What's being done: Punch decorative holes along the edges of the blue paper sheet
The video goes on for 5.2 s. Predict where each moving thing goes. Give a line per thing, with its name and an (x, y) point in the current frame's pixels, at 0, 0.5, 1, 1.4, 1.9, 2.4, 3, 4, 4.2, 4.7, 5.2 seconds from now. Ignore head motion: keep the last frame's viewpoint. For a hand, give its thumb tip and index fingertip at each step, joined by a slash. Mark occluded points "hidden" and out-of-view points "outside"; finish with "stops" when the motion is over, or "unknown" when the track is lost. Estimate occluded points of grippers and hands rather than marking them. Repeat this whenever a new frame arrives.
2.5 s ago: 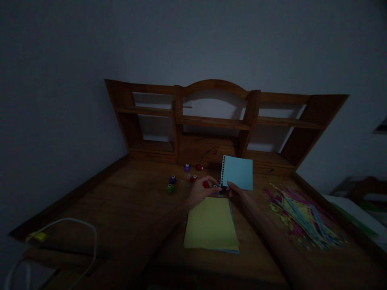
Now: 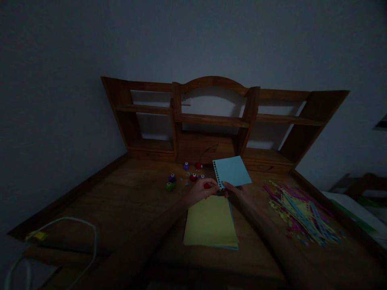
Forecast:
blue paper sheet: hidden (229, 180) (228, 178) (228, 178) (229, 179) (227, 179) (228, 171) (225, 168) stops

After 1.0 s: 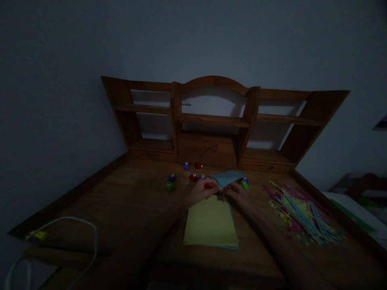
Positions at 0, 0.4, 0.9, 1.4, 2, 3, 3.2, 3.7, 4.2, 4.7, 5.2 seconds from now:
blue paper sheet: (228, 178) (228, 178) (229, 179) (227, 179) (228, 171) (226, 168) (226, 168) (226, 168) (227, 167) (227, 168) (225, 173)
red craft punch: (209, 186) (209, 186) (208, 185) (207, 184) (207, 185) (209, 186) (209, 186) (209, 186) (208, 185) (206, 183) (201, 182)
left hand: (221, 189)/(219, 191) (222, 189)/(220, 191) (220, 188)/(219, 190) (220, 185)/(218, 188) (220, 185)/(219, 189) (221, 188)/(219, 192) (221, 190)/(219, 193) (221, 190)/(218, 192) (222, 188)/(218, 191) (219, 182)/(217, 187) (209, 171)/(207, 181)
right hand: (224, 191)/(223, 192) (224, 191)/(223, 192) (224, 190)/(222, 192) (226, 188)/(222, 188) (229, 180)/(225, 188) (229, 181)/(228, 195) (228, 181)/(228, 196) (228, 181)/(226, 195) (229, 180)/(227, 193) (229, 180)/(229, 191) (228, 181)/(228, 183)

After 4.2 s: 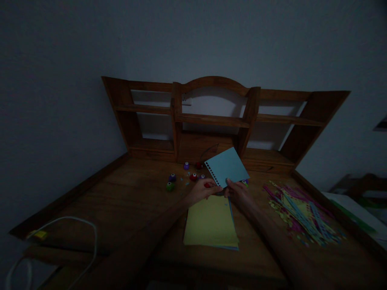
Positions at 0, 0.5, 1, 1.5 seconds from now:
red craft punch: (209, 185) (206, 183) (201, 182) (201, 183)
left hand: (222, 188)/(218, 191) (219, 182)/(217, 187) (209, 172)/(208, 182) (205, 169)/(207, 180)
right hand: (229, 180)/(228, 194) (229, 180)/(229, 192) (228, 181)/(228, 184) (230, 182)/(228, 181)

